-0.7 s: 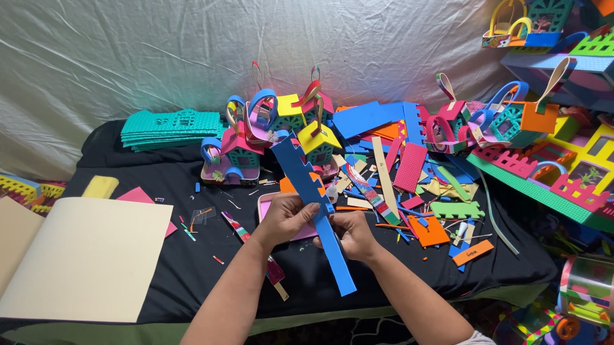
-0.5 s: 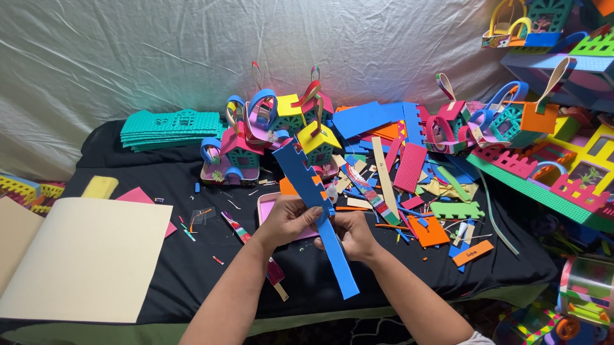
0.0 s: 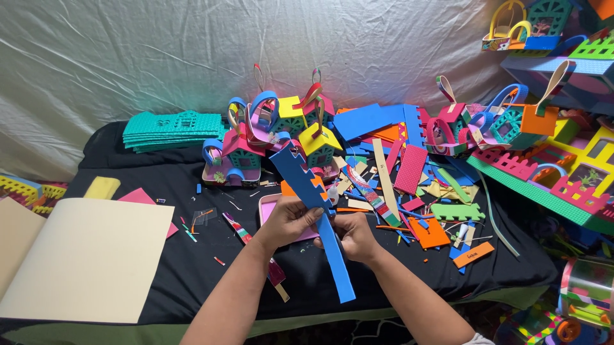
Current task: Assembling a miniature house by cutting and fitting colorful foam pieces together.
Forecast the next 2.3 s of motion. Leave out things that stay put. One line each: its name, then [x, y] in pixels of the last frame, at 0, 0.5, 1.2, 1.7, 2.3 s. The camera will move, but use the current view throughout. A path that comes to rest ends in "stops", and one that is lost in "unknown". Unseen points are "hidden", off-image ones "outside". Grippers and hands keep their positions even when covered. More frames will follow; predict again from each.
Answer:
long blue foam strip: [319, 219] [322, 222] [325, 229] [326, 234] [329, 236]

